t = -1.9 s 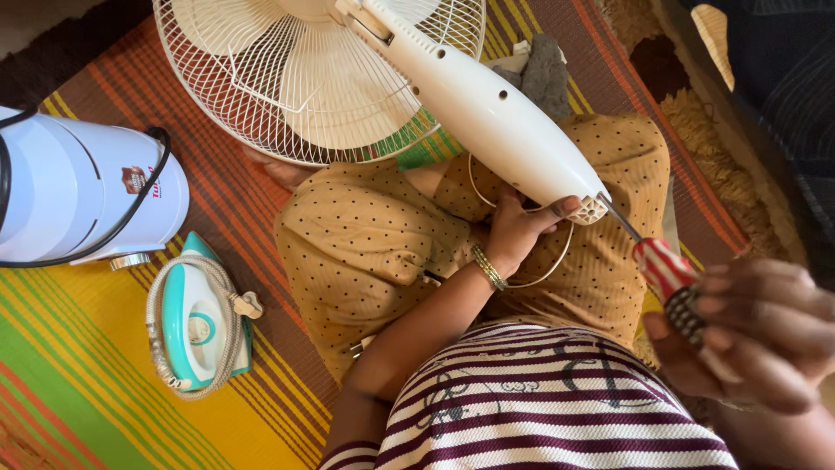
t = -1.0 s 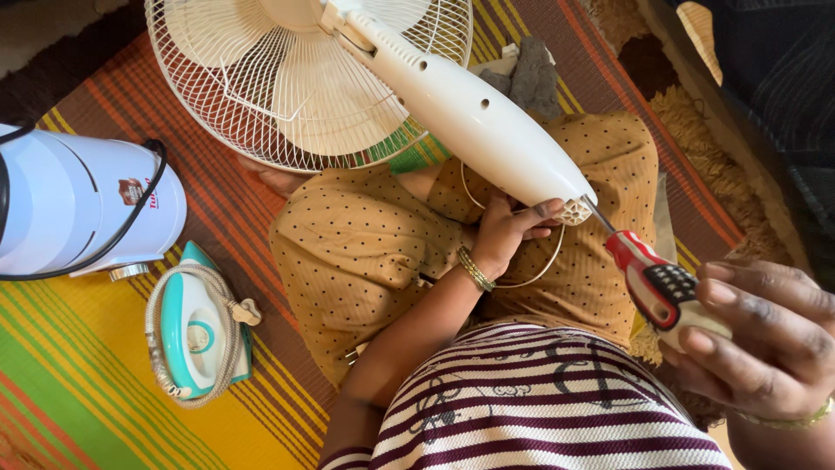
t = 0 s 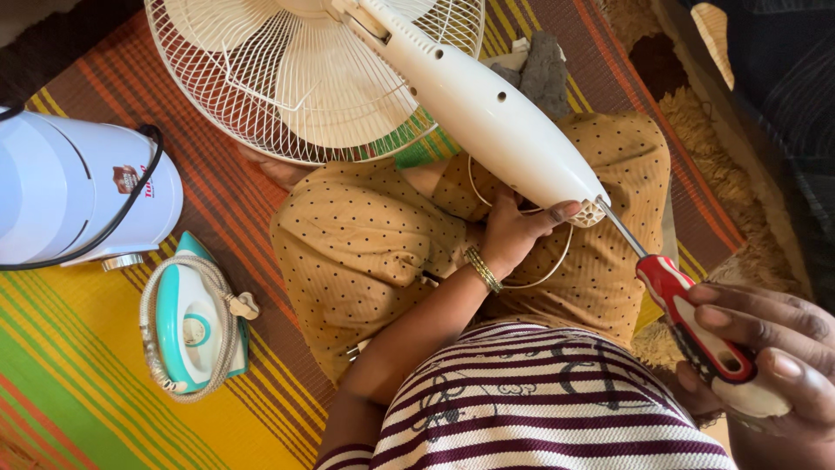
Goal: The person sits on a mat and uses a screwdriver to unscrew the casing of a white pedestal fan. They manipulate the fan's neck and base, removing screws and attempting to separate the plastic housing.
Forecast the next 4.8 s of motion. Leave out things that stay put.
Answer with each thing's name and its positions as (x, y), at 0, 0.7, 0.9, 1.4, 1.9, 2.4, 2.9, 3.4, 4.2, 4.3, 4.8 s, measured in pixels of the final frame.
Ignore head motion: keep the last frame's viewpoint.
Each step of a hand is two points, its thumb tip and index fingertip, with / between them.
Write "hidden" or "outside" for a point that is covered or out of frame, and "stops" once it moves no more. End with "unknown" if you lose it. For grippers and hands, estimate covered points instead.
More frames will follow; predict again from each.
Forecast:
white pedestal fan: (398, 43) (399, 42) (400, 44) (398, 38) (400, 46) (400, 43) (397, 43) (401, 49) (390, 45) (378, 51) (412, 42)
screwdriver with stars-and-stripes handle: (671, 287) (675, 263) (680, 257) (679, 236) (644, 239) (631, 236) (633, 239) (695, 274) (644, 258) stops
left hand: (572, 207)/(548, 177) (572, 212)/(544, 170) (572, 211)/(540, 169) (568, 207)/(533, 168) (564, 208)/(527, 166) (563, 209)/(529, 166) (559, 207)/(536, 179) (564, 215)/(535, 175) (515, 196)/(465, 175) (519, 196)/(482, 176) (517, 214)/(495, 196)
right hand: (670, 357)/(760, 341) (678, 308)/(728, 283) (696, 301)/(734, 277) (740, 283)/(728, 262) (691, 306)/(683, 287) (673, 327)/(677, 301) (736, 354)/(698, 363) (793, 372)/(777, 366) (564, 235)/(567, 204) (549, 246)/(552, 211) (555, 258)/(553, 209)

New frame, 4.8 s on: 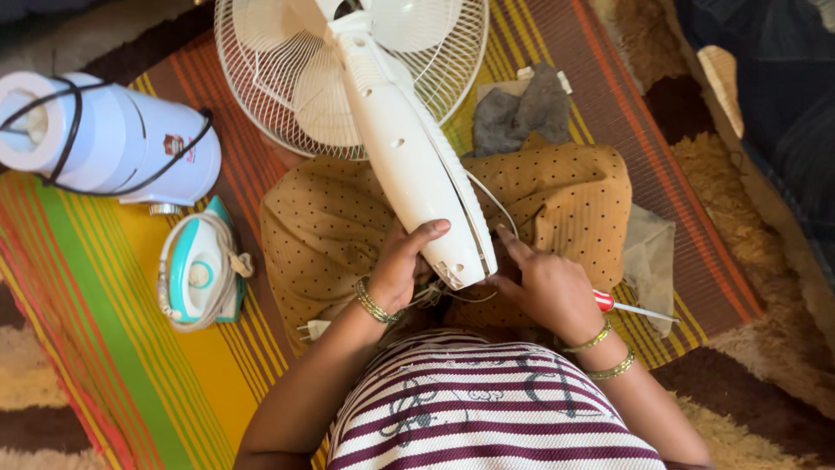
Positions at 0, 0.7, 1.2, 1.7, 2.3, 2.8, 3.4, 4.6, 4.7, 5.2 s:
white pedestal fan: (361, 61) (373, 68) (379, 64) (383, 81) (383, 81) (373, 55) (374, 70) (380, 72) stops
screwdriver with stars-and-stripes handle: (613, 304) (613, 304) (613, 304) (613, 304) (613, 304) (613, 304) (613, 304) (604, 301) (595, 300) (537, 287)
left hand: (443, 226)/(445, 207) (450, 222)/(449, 204) (428, 231)/(444, 219) (423, 238)/(439, 226) (447, 229)/(449, 216) (498, 206)/(481, 191) (469, 198)/(482, 181) (478, 195)/(480, 170) stops
right hand: (494, 279)/(506, 231) (494, 291)/(497, 265) (487, 298)/(498, 268) (489, 299)/(497, 269) (486, 313)/(503, 273) (521, 260)/(543, 236) (526, 257)/(538, 244) (688, 405)/(647, 357) (667, 385)/(629, 324) (504, 351)/(507, 319)

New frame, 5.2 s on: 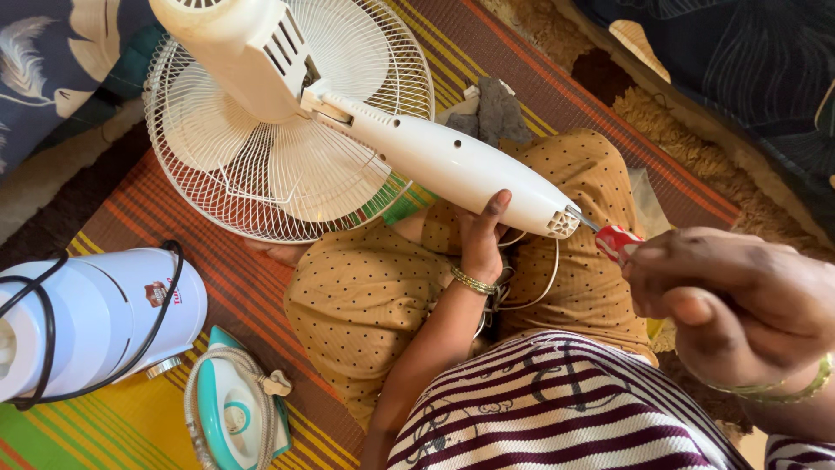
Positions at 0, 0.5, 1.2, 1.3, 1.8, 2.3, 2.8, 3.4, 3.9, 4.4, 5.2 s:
screwdriver with stars-and-stripes handle: (618, 244) (632, 243) (629, 235) (607, 232) (597, 239) (590, 231) (607, 228) (598, 228) (665, 264) (595, 231) (631, 254)
left hand: (503, 196)/(486, 179) (494, 199)/(480, 181) (492, 201)/(466, 176) (492, 200)/(464, 176) (487, 200)/(467, 177) (486, 199)/(471, 179) (482, 199)/(469, 178) (481, 202)/(467, 182) (482, 205)/(465, 185) (488, 208)/(478, 191) (492, 206)/(479, 187)
right hand: (698, 293)/(654, 271) (717, 265)/(690, 255) (620, 248)/(677, 198) (619, 267)/(647, 223) (592, 304)/(610, 252) (657, 288)/(635, 274) (633, 241)/(668, 218) (760, 287)/(688, 285) (705, 327)/(672, 303) (647, 279)/(653, 230) (705, 308)/(723, 279)

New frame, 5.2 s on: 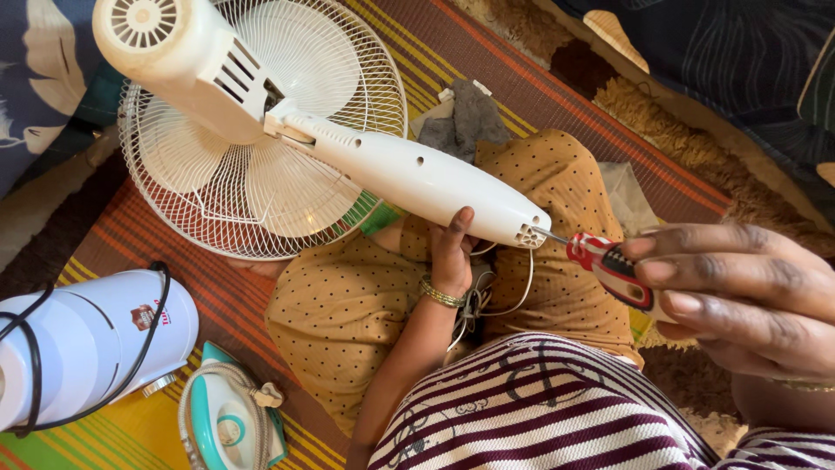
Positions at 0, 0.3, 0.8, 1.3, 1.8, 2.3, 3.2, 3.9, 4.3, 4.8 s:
screwdriver with stars-and-stripes handle: (600, 257) (583, 248) (591, 250) (566, 249) (558, 239) (549, 253) (559, 232) (561, 233) (557, 231) (551, 221)
left hand: (466, 213)/(456, 192) (466, 213)/(461, 196) (467, 213)/(450, 189) (467, 211)/(457, 191) (466, 207)/(447, 185) (466, 208)/(446, 185) (466, 206)/(442, 182) (465, 205)/(444, 182) (465, 202)/(447, 180) (469, 197)/(449, 176)
right hand: (655, 319)/(666, 292) (627, 316)/(628, 284) (624, 315)/(639, 299) (626, 312)/(552, 275) (577, 296)/(602, 233) (589, 308)/(572, 268) (591, 281)/(622, 246) (629, 265)/(587, 241) (627, 271)/(576, 232) (599, 282)/(594, 219)

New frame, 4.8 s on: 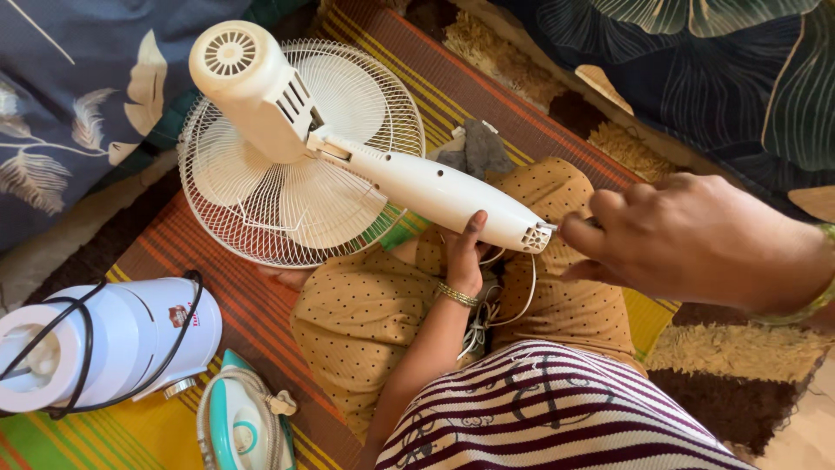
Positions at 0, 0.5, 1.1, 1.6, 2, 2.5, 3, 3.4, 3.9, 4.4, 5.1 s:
screwdriver with stars-and-stripes handle: (553, 227) (557, 232) (554, 228) (569, 252) (562, 236) (556, 240) (577, 241) (571, 228) (550, 233) (563, 253) (566, 234)
right hand: (598, 280)/(592, 226) (596, 268)/(594, 229) (610, 259)/(584, 230) (635, 265)/(573, 270) (596, 294)/(587, 238) (590, 278)/(566, 242) (623, 267)/(546, 287) (584, 276)/(589, 223) (618, 260)/(579, 242) (593, 275)/(566, 247) (566, 267)/(620, 241)

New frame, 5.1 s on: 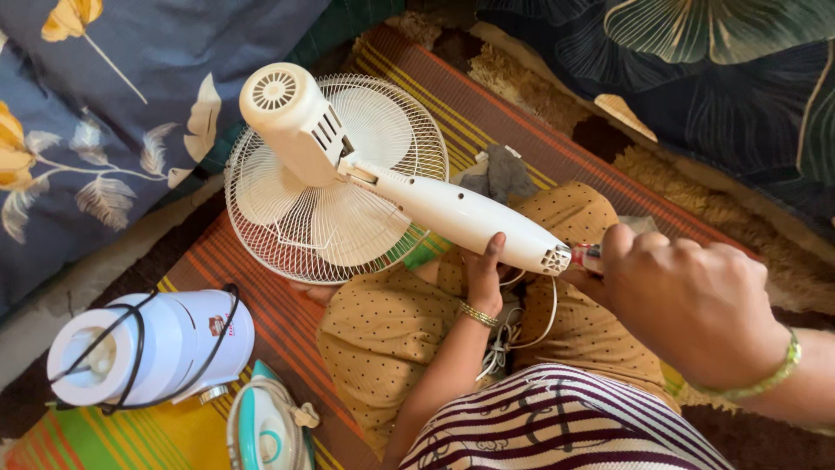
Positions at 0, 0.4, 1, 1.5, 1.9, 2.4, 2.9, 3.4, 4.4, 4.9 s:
screwdriver with stars-and-stripes handle: (586, 257) (583, 283) (576, 285) (587, 278) (578, 339) (570, 330) (571, 326) (561, 337) (536, 397) (559, 336)
left hand: (499, 238)/(484, 224) (501, 239)/(483, 222) (495, 236)/(483, 221) (496, 238)/(483, 222) (493, 242)/(487, 225) (494, 243)/(484, 226) (489, 247)/(493, 234) (488, 250)/(482, 231) (479, 263)/(480, 242) (478, 254)/(480, 240)
right hand: (586, 290)/(640, 265) (641, 318)/(584, 281) (617, 317)/(568, 289) (561, 293)/(614, 284) (596, 375)/(561, 371) (558, 361)/(547, 335) (574, 363)/(522, 340) (573, 387)/(564, 376) (554, 460)/(544, 425) (525, 374)/(527, 329)

